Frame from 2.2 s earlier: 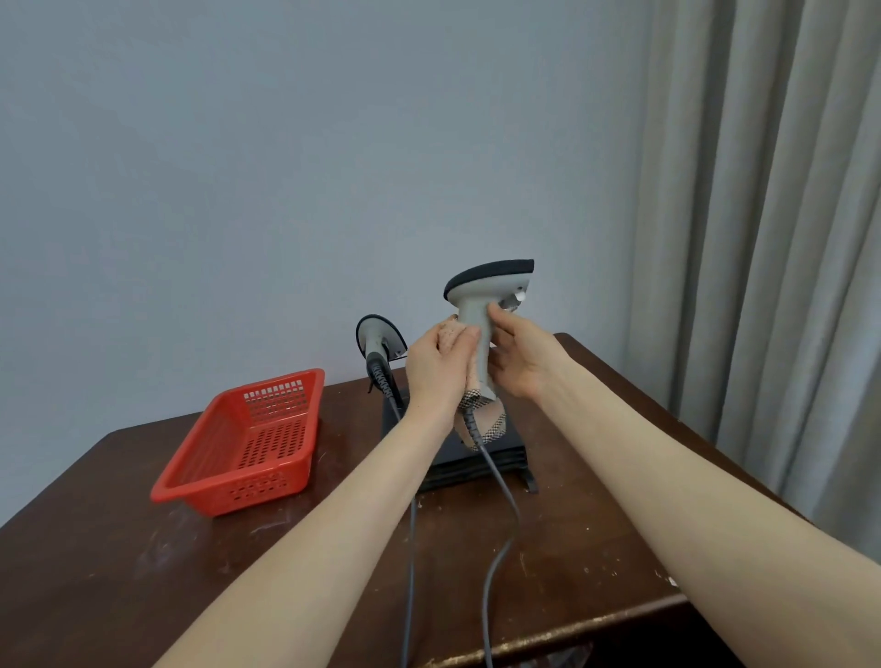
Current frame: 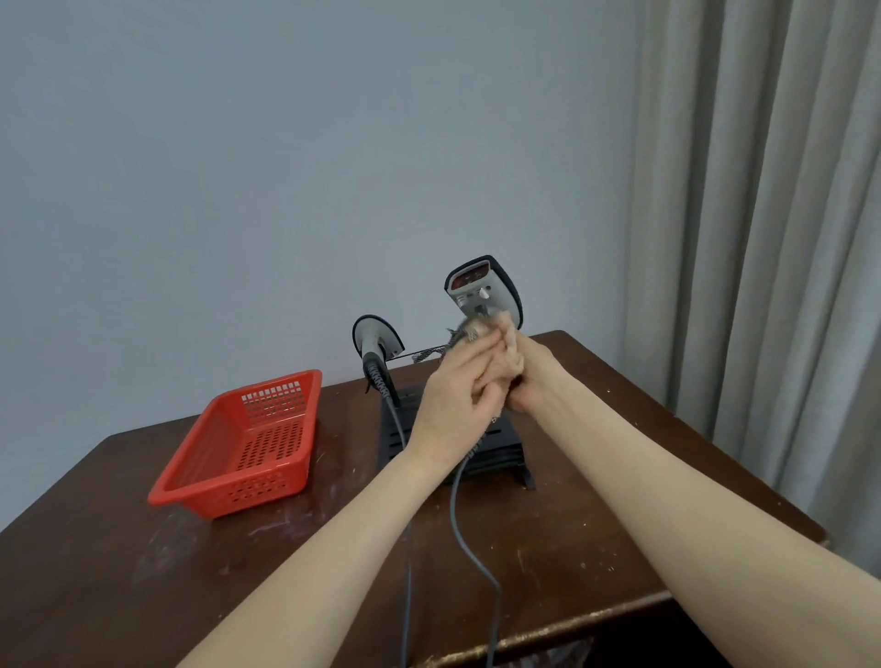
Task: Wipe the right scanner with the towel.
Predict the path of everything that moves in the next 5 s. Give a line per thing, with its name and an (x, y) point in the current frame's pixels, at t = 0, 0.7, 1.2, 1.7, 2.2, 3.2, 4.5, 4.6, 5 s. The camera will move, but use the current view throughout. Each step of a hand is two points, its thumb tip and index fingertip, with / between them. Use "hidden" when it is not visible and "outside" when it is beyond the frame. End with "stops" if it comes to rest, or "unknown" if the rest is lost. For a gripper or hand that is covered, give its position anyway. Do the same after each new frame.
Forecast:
gray barcode scanner: (490, 306) (494, 326) (475, 343) (470, 346) (459, 347) (428, 360) (439, 367) (444, 377) (433, 382)
beige towel: (496, 351) (450, 398) (420, 363) (431, 382) (446, 364) (479, 328) (489, 325) (483, 329) (461, 328)
left hand: (501, 373)/(507, 337) (441, 367)/(446, 346) (415, 348)/(396, 335) (441, 354)/(438, 350) (479, 341)/(455, 342) (453, 346)/(451, 355) (415, 340)/(463, 373) (412, 341)/(469, 380) (405, 349)/(462, 384)
right hand: (495, 326)/(485, 342) (505, 308)/(465, 340) (482, 324)/(440, 361) (469, 328)/(438, 360) (469, 341)/(446, 357) (463, 305)/(469, 300) (486, 302)/(487, 292) (486, 319)/(473, 305) (464, 339)/(447, 322)

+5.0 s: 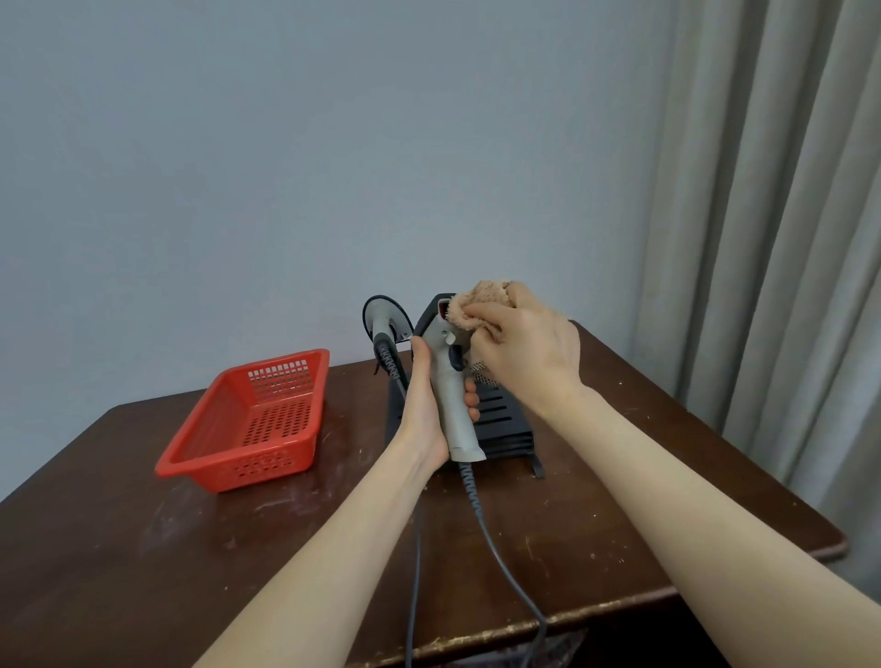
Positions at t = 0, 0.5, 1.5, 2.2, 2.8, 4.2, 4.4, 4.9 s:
beige towel: (479, 311) (480, 326) (511, 339) (494, 322) (520, 338) (529, 369) (525, 362) (490, 347)
right hand: (482, 323)/(464, 305) (479, 315)/(466, 308) (502, 295)/(510, 302) (478, 302)/(461, 301) (509, 276)/(518, 280) (514, 302)/(493, 300) (516, 288)/(509, 289) (467, 298)/(448, 293)

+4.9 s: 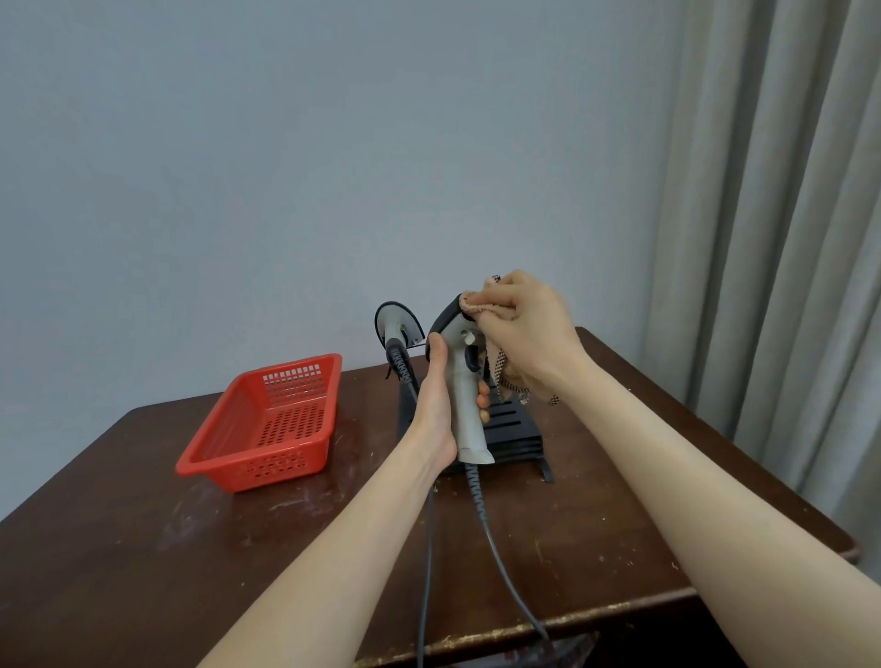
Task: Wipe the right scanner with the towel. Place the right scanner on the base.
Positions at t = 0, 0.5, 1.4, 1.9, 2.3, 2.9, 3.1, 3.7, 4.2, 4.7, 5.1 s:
gray barcode scanner: (461, 366) (463, 368) (464, 367) (464, 366) (461, 367) (469, 358) (476, 357) (475, 287) (498, 287) (491, 287) (474, 299)
beige towel: (501, 350) (540, 364) (530, 366) (533, 369) (530, 368) (590, 395) (599, 451) (584, 462) stops
left hand: (442, 329)/(490, 373) (440, 334)/(487, 374) (443, 332)/(489, 374) (440, 333)/(487, 376) (441, 332)/(487, 377) (465, 326)/(490, 359) (479, 337)/(496, 354) (474, 297)/(472, 290) (503, 363)/(455, 331) (489, 355)/(471, 356) (480, 355)/(472, 360)
right hand: (478, 303)/(459, 299) (533, 293)/(514, 288) (525, 304)/(506, 298) (525, 294)/(512, 291) (522, 296)/(516, 297) (603, 336)/(593, 331) (593, 391)/(591, 385) (454, 336)/(466, 306) (499, 305)/(502, 311) (496, 309)/(500, 313) (481, 320)/(486, 301)

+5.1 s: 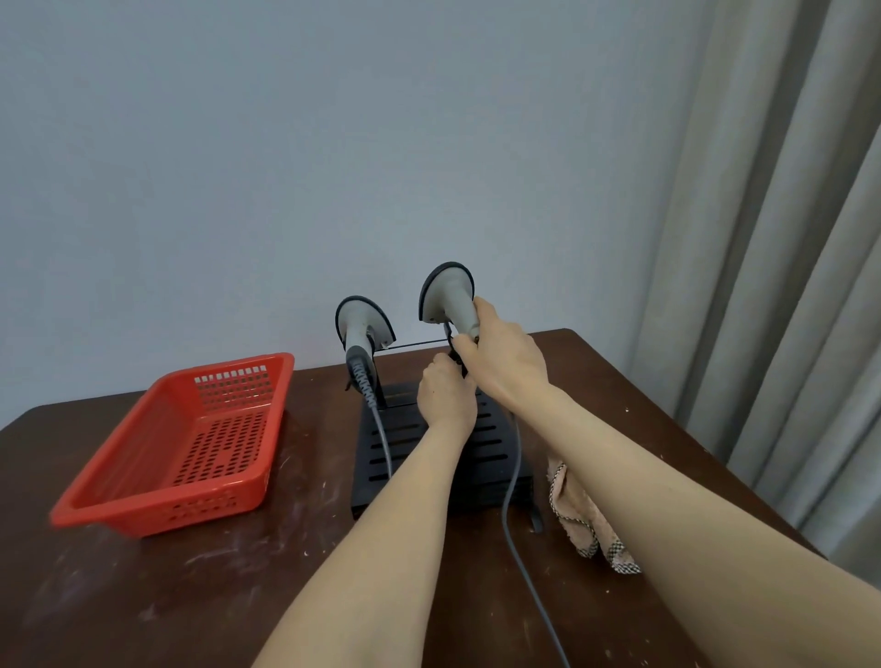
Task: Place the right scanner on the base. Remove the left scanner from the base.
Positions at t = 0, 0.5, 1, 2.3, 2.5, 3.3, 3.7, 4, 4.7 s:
gray barcode scanner: (457, 303) (463, 317) (461, 317) (464, 319) (454, 319) (453, 320) (451, 323) (447, 324) (418, 321)
left hand: (460, 367)/(450, 371) (457, 370)/(457, 371) (457, 366)/(453, 365) (433, 359)/(432, 341) (442, 362)/(447, 368) (433, 363)/(437, 355) (423, 358)/(417, 340) (388, 336)/(400, 303) (311, 361)/(314, 324)
right hand: (465, 330)/(471, 305) (470, 346)/(470, 303) (465, 343)/(464, 311) (477, 352)/(473, 317) (468, 353)/(463, 320) (445, 355)/(469, 316) (447, 355)/(466, 311) (449, 351)/(468, 309) (415, 319)/(423, 288)

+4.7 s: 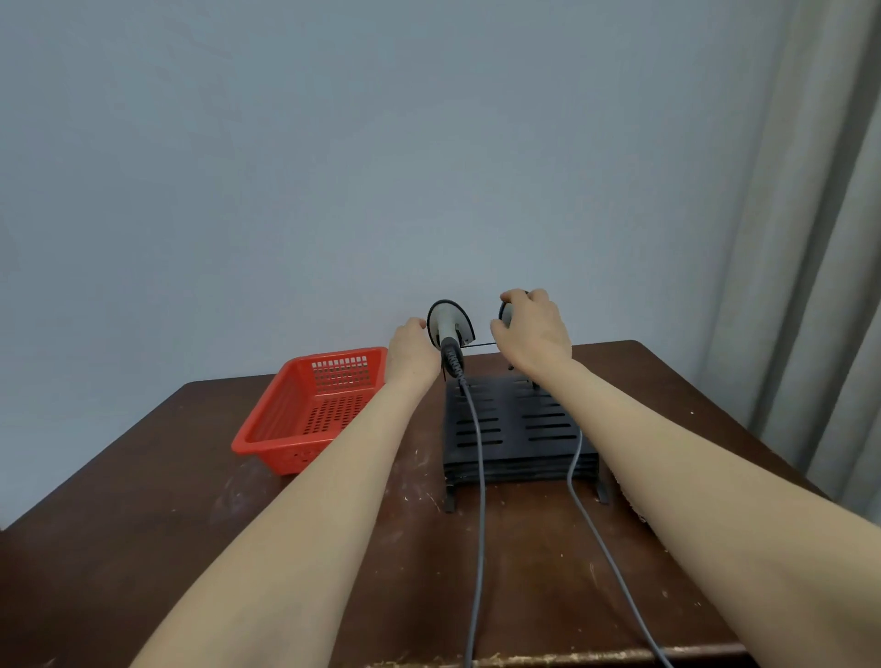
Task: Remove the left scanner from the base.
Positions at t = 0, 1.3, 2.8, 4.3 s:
gray barcode scanner: (507, 315) (526, 321) stops
gray barcode scanner: (449, 332) (458, 324) (474, 309) (530, 352)
left hand: (416, 348)/(417, 320) (462, 373)/(456, 376) (429, 327)/(436, 334) (467, 314)/(492, 348)
right hand: (501, 316)/(507, 292) (446, 339)/(464, 337) (468, 325)/(483, 296) (553, 407)/(524, 388)

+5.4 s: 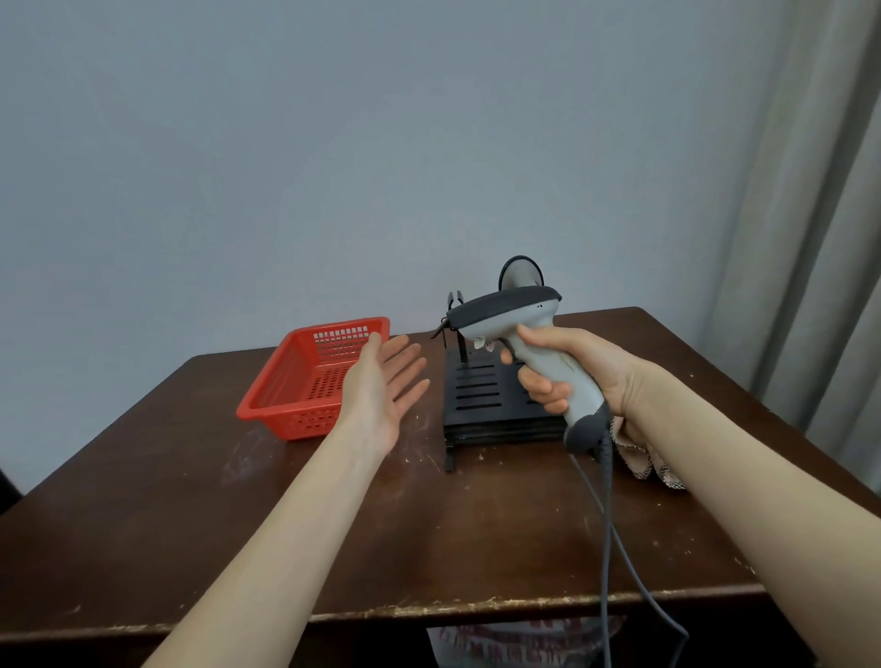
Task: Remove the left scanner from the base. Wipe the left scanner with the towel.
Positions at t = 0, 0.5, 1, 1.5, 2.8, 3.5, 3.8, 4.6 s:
gray barcode scanner: (534, 342) (525, 347) (516, 350) (510, 357) (492, 356) (495, 350) (503, 337) (520, 316)
left hand: (379, 335)/(412, 340) (367, 334)/(402, 337) (362, 332)/(398, 335) (358, 321)/(400, 331) (335, 299)/(409, 327) (346, 295)/(409, 323) (382, 323)/(425, 356) (549, 318)/(542, 329)
right hand: (514, 330)/(506, 362) (501, 337)/(503, 368) (493, 337)/(495, 371) (485, 345)/(470, 378) (465, 356)/(469, 381) (470, 341)/(456, 368) (496, 292)/(468, 348) (561, 277)/(531, 320)

